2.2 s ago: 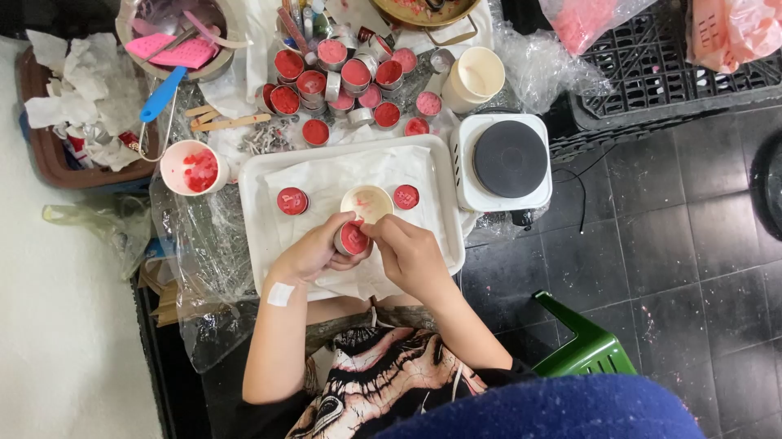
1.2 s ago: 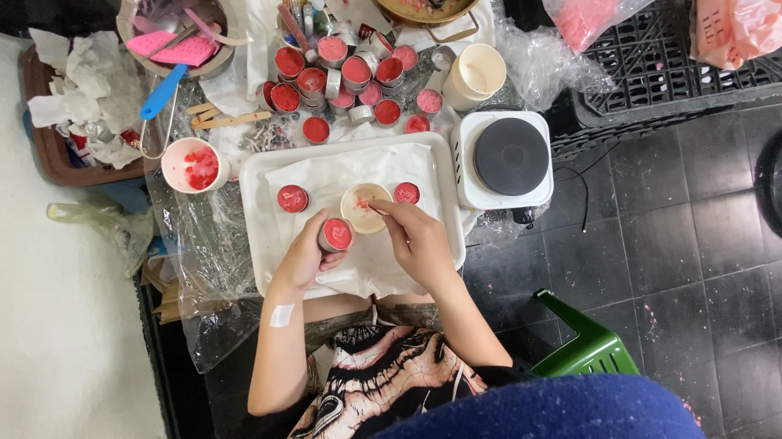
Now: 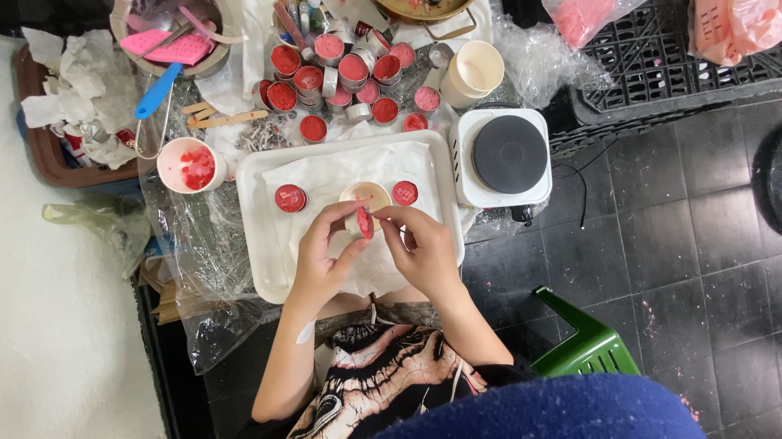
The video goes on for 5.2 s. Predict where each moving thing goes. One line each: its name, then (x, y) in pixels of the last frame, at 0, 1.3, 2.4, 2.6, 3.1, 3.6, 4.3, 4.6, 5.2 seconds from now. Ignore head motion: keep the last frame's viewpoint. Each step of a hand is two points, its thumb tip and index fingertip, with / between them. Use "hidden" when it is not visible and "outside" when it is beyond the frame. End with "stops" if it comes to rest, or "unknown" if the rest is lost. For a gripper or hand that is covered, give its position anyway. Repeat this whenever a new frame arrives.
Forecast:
thin metal scraping tool: (378, 218) (382, 201) (374, 211) (372, 210) hidden hidden hidden hidden hidden
left hand: (370, 240)/(356, 203) (350, 232)/(347, 200) (366, 226)/(350, 193) (363, 228)/(347, 193) (357, 229)/(355, 198) (350, 222)/(362, 210) (339, 214)/(345, 194) stops
right hand: (385, 224)/(380, 213) (379, 208)/(379, 185) (380, 216)/(375, 205) (379, 215)/(374, 205) stops

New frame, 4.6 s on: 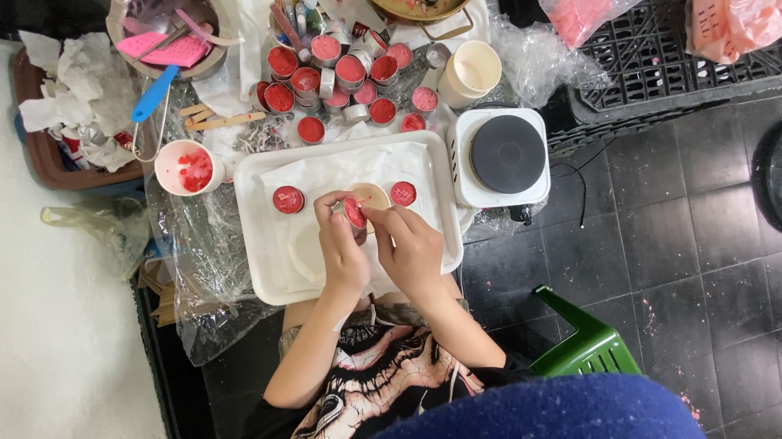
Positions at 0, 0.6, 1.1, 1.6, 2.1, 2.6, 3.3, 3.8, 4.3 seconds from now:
red tealight candle in a metal cup: (351, 213) (357, 226) (329, 221) (340, 215) (347, 216) stops
left hand: (334, 213)/(348, 199) (333, 211)/(359, 210) (305, 208)/(337, 207) (330, 226)/(337, 193) (360, 233)/(339, 202) (367, 234)/(343, 200) (363, 223)/(347, 199) (361, 230)/(335, 189) (367, 228)/(346, 196)
right hand: (375, 217)/(369, 210) (377, 220)/(370, 212) (391, 222)/(365, 197) (388, 218)/(383, 203) (382, 222)/(382, 216) (381, 221)/(379, 213) (377, 210)/(379, 209) (384, 219)/(380, 206) (380, 223)/(377, 215)

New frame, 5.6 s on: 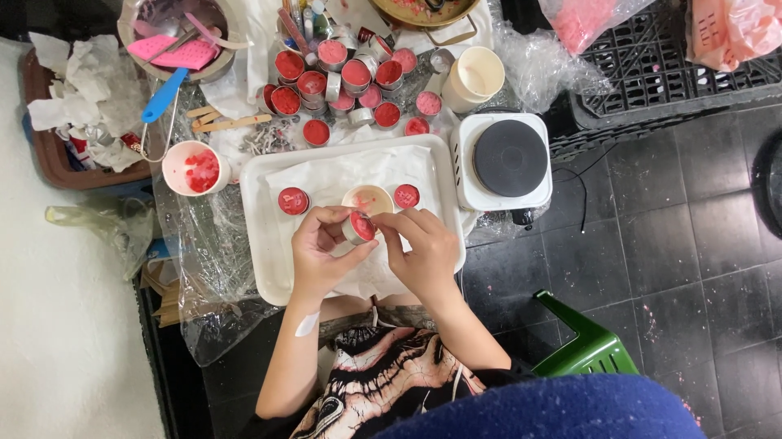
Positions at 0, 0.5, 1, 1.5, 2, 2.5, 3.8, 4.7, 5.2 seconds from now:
red tealight candle in a metal cup: (359, 227) (352, 236) (359, 232) (346, 221) (344, 215) (356, 222) (328, 218) (322, 192) (318, 192)
red tealight candle in a metal cup: (406, 196) (406, 196) (406, 196) (406, 196) (406, 196) (406, 196) (406, 196) (405, 196) (386, 210)
thin metal scraping tool: (371, 221) (367, 227) (371, 223) (366, 205) (367, 217) (370, 217) (368, 205) hidden hidden
left hand: (371, 245)/(348, 218) (356, 245)/(349, 228) (356, 229)/(361, 229) (359, 243)/(339, 203) (360, 229)/(338, 199) (369, 237)/(354, 207) (333, 220)/(331, 206) (334, 210)/(318, 171) (374, 240)/(359, 193)
right hand: (385, 224)/(377, 217) (380, 231)/(372, 224) (384, 226)/(379, 219) (398, 229)/(370, 201) (381, 226)/(375, 216) (382, 221)/(378, 213) (397, 223)/(372, 202) (397, 209)/(414, 175) (401, 211)/(385, 194)

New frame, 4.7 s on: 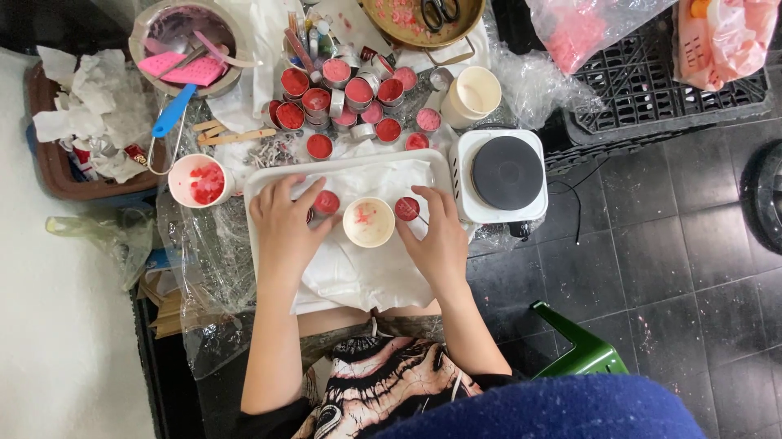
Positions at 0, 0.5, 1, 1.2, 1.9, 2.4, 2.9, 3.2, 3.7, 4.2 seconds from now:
red tealight candle in a metal cup: (407, 209) (389, 222) (368, 225) (366, 222) (367, 229) (369, 233) (359, 228) (356, 228) (357, 230) (356, 222)
thin metal scraping tool: hidden hidden (392, 226) (387, 229) (387, 223) (384, 232) (384, 222) (384, 217) (385, 220) (373, 222)
left hand: (336, 221)/(322, 183) (377, 251)/(363, 205) (373, 236)/(361, 208) (375, 234)/(362, 202) (376, 243)/(366, 212) (378, 251)/(370, 213) (369, 246)/(357, 212) (368, 243)/(353, 206) (369, 246)/(352, 210) (364, 234)/(357, 205)
right hand: (399, 221)/(416, 188) (403, 223)/(387, 206) (392, 228)/(387, 218) (387, 233)/(384, 226) (388, 228)/(386, 222) (383, 234)/(381, 226) (395, 230)/(381, 206) (393, 227)/(382, 217) (391, 228)/(378, 205) (392, 233)/(375, 215)

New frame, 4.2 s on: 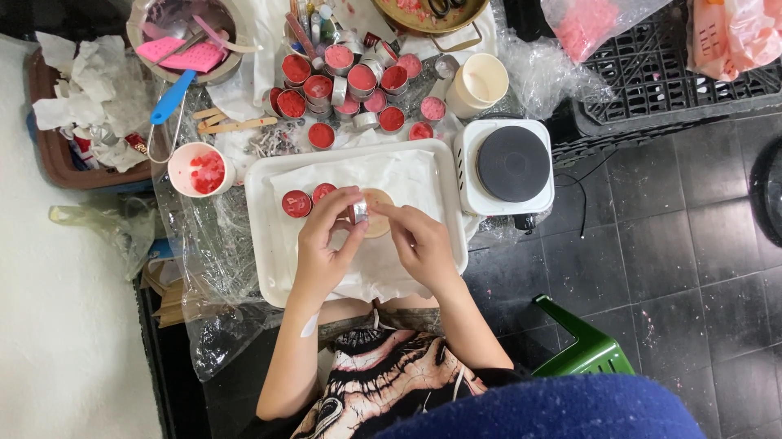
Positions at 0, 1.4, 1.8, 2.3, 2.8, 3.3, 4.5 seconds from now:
red tealight candle in a metal cup: (358, 212) (367, 221) (354, 216) (349, 213) (353, 209) (364, 208) (370, 222)
thin metal scraping tool: (375, 212) (385, 213) (384, 210) (372, 210) (389, 204) (403, 209) (387, 225)
left hand: (366, 224)/(359, 195) (377, 232)/(369, 199) (366, 224)/(352, 194) (362, 224)/(346, 192) (363, 223)/(347, 188) (373, 224)/(359, 190) (377, 236)/(367, 202)
right hand: (394, 223)/(378, 205) (393, 215)/(390, 211) (394, 215)/(387, 205) (394, 225)/(369, 204) (399, 218)/(396, 203) (417, 216)/(409, 208) (394, 231)/(390, 222)

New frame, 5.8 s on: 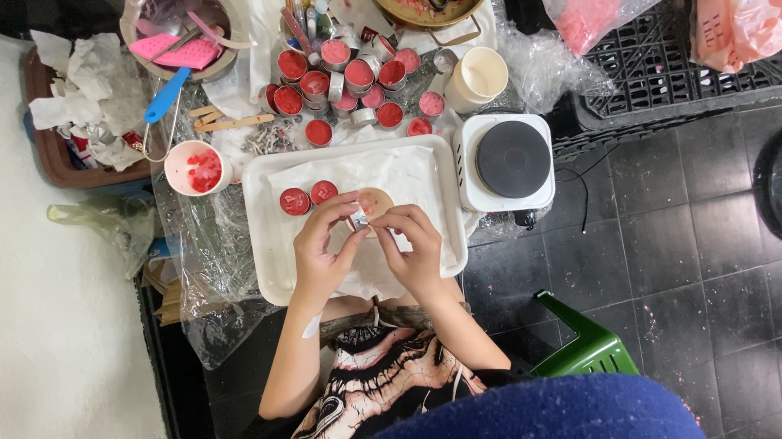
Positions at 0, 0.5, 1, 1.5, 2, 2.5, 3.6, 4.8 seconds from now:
thin metal scraping tool: (373, 224) (386, 215) (377, 221) (378, 217) (387, 203) (380, 216) (387, 207) (384, 213)
left hand: (366, 229)/(355, 205) (370, 243)/(352, 210) (342, 221)/(354, 192) (355, 226)/(362, 199) (341, 226)/(345, 196) (345, 227)/(348, 194) (334, 214)/(339, 190) (342, 214)/(364, 210)
right hand: (379, 228)/(377, 221) (391, 219)/(392, 215) (387, 226)/(382, 217) (386, 219)/(382, 212) (401, 215)/(395, 202) (393, 224)/(387, 214) (398, 217)/(389, 204) (395, 224)/(390, 214)

